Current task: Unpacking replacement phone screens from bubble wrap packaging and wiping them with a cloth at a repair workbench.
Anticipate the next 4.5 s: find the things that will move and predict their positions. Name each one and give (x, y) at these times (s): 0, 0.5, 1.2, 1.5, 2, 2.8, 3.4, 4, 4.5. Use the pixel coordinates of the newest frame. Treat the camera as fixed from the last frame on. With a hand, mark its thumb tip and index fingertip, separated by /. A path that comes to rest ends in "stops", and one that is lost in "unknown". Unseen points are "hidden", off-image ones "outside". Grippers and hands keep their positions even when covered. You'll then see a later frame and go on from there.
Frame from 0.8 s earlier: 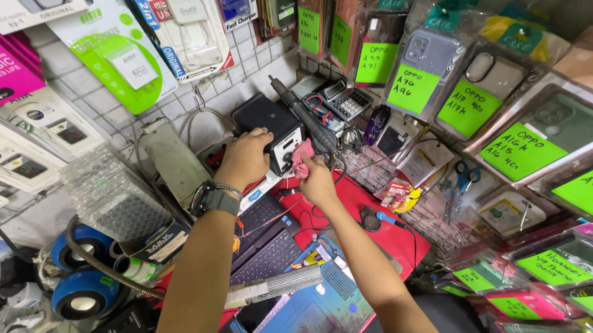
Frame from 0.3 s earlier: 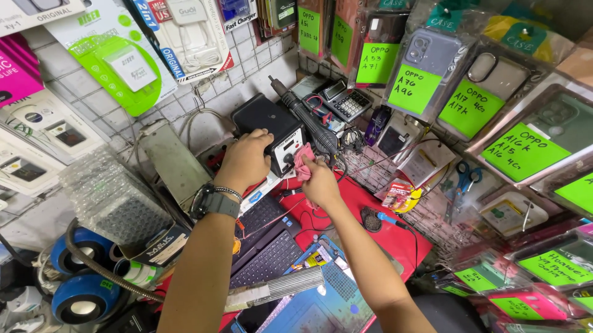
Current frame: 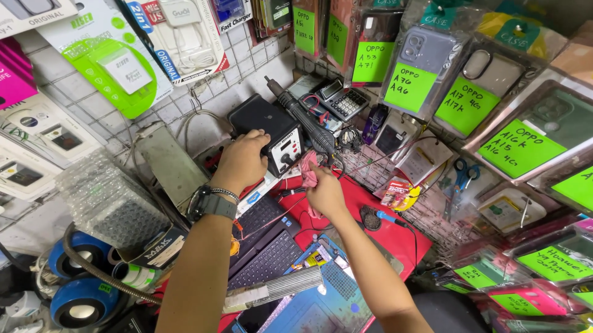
pink cloth: (309, 170) (283, 173) (299, 177) (292, 180) (305, 180) (291, 168) (294, 175) (294, 172) (290, 166)
right hand: (313, 187)/(308, 166) (287, 194)/(280, 172) (302, 189)/(302, 165) (294, 194)/(289, 178) (303, 189)/(304, 182) (270, 201)/(277, 187) (282, 170)/(288, 173) (289, 174)/(292, 166) (280, 174)/(278, 164)

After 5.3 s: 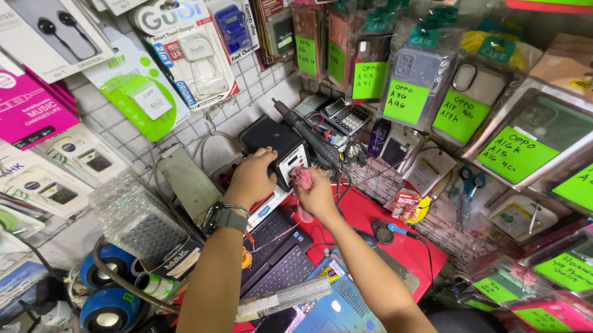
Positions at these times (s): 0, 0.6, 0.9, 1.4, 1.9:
pink cloth: (302, 180) (278, 127) (276, 121) (267, 134) (281, 137)
right hand: (294, 181)/(297, 175) (275, 143)/(264, 139) (257, 135)/(251, 132) (267, 141)/(265, 139) (285, 140)/(286, 140)

